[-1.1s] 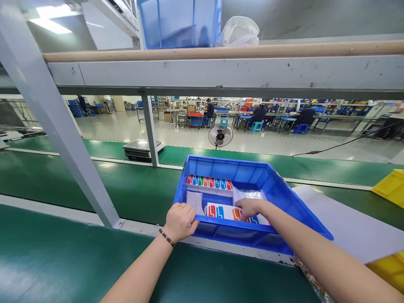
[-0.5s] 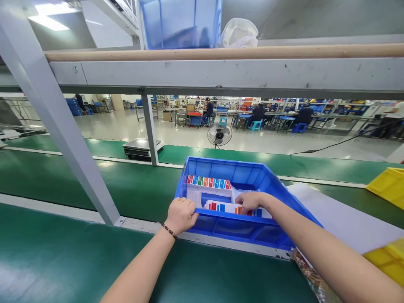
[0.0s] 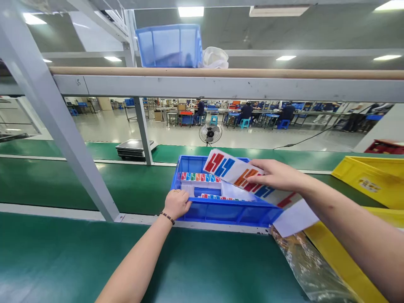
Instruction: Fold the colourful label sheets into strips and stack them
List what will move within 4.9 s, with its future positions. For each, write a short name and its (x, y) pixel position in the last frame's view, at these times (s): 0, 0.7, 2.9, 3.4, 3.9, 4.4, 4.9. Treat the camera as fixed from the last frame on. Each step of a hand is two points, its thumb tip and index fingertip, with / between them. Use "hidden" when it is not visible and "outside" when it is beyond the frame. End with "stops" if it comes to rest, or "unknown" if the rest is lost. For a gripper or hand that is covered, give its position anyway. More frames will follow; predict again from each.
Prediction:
blue plastic bin: (224, 192) (231, 203) stops
thick stack of colourful label sheets: (249, 178) outside outside outside outside outside outside
left hand: (188, 198)/(185, 200) outside/(199, 293) outside/(214, 277) unknown
right hand: (245, 181)/(244, 177) (290, 302)/(289, 298) unknown

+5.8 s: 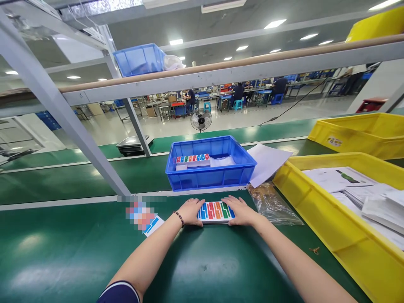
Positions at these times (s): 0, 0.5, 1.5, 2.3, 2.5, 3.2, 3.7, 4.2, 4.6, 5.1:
thin bunch of colourful label sheets: hidden hidden hidden (223, 256) (225, 260) (228, 268) (229, 267) (228, 266) (230, 265) (231, 263)
left hand: (202, 228)/(205, 200) (204, 223)/(206, 200) (202, 229)/(206, 204) (210, 232)/(218, 236) (212, 236)/(218, 240) (215, 242)/(212, 247) (213, 240)/(215, 246) (215, 242)/(213, 244) stops
right hand: (231, 224)/(220, 200) (234, 221)/(222, 202) (237, 223)/(225, 202) (227, 246)/(228, 246) (230, 249)/(231, 249) (231, 247)/(237, 257) (235, 248)/(235, 252) (232, 244)/(237, 254) (238, 243)/(238, 248) (241, 246)/(243, 249)

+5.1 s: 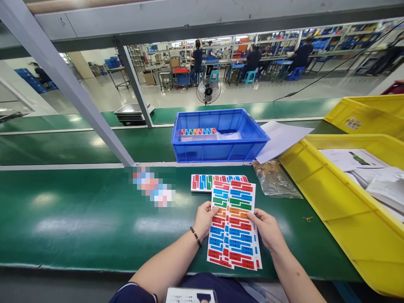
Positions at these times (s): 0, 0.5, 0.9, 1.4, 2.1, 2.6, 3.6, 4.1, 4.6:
thin bunch of colourful label sheets: (234, 224) (238, 224) (233, 229) (240, 229) (240, 227) (239, 230) (259, 234) (247, 221) (226, 217)
left hand: (221, 206)/(217, 208) (220, 206)/(216, 207) (222, 207)/(217, 210) (220, 204)/(216, 210) (217, 202)/(214, 208) (221, 204)/(217, 210) (250, 206)/(244, 202) (240, 205)/(235, 193) (204, 210)/(201, 198)
right hand: (245, 212)/(246, 214) (259, 208)/(261, 197) (240, 213)/(243, 219) (248, 210)/(250, 207) (252, 209)/(259, 193) (236, 211)/(240, 219) (267, 206)/(270, 201) (257, 229)/(252, 217) (252, 227)/(250, 220)

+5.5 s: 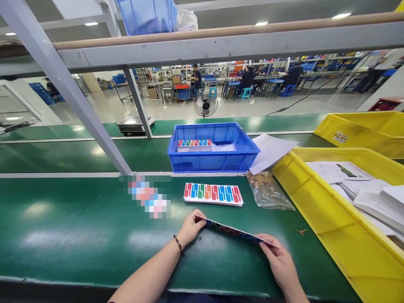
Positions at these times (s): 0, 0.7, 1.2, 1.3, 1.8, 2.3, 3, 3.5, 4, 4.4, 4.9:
thin bunch of colourful label sheets: (235, 233) (233, 288) (223, 246) (229, 242) (230, 245) (228, 243) (227, 231) (221, 227) (228, 248) (226, 248) (225, 251)
left hand: (208, 220)/(203, 219) (209, 236)/(207, 235) (223, 226)/(232, 231) (213, 222)/(225, 225) (221, 244)/(222, 232) (221, 243)/(221, 234) (218, 224)/(218, 222) (216, 212)/(217, 215) (232, 238)/(234, 242) (231, 238)/(234, 244) (233, 240)/(233, 250)
right hand: (260, 240)/(257, 240) (265, 268)/(262, 276) (236, 242)/(231, 243) (238, 238)/(234, 239) (243, 237)/(245, 223) (241, 238)/(240, 229) (235, 234)/(236, 230) (225, 236)/(229, 238) (238, 233)/(235, 233) (236, 232)/(235, 238) (235, 235)/(231, 240)

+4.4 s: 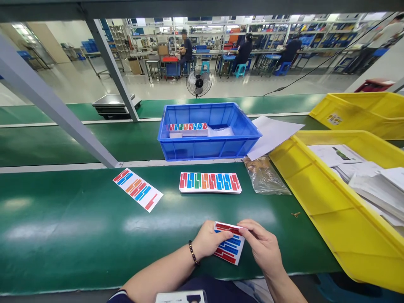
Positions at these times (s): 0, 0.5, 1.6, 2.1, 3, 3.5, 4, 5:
thin bunch of colourful label sheets: (229, 242) (228, 246) (228, 249) (226, 253) (225, 240) (225, 239) (221, 227) (235, 227)
left hand: (234, 233)/(235, 236) (236, 234)/(234, 242) (233, 237)/(226, 249) (232, 238)/(227, 252) (231, 228)/(231, 231) (230, 227)/(231, 230) (223, 217)/(225, 218) (223, 224)/(224, 226)
right hand: (240, 227)/(237, 231) (237, 229)/(233, 234) (231, 230)/(227, 235) (227, 228)/(224, 237) (234, 222)/(233, 221) (232, 220)/(230, 221) (224, 226)/(223, 219) (251, 236)/(244, 233)

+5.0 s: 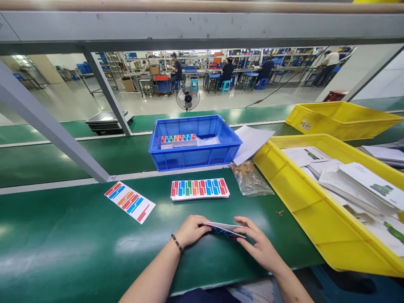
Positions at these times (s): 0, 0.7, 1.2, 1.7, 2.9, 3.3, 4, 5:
thin bunch of colourful label sheets: (224, 230) (220, 227) (217, 241) (218, 229) (222, 225) (222, 226) (221, 225) (217, 220)
left hand: (212, 228)/(215, 230) (211, 221)/(217, 217) (205, 228)/(217, 227) (207, 218)/(216, 220) (195, 205)/(221, 217) (201, 209)/(220, 219) (196, 205)/(221, 217) (199, 206)/(218, 214)
right hand: (238, 236)/(232, 234) (234, 220)/(237, 232) (230, 233)/(226, 239) (230, 221)/(229, 229) (235, 214)/(228, 216) (236, 214)/(229, 217) (238, 212)/(232, 214) (270, 200)/(266, 202)

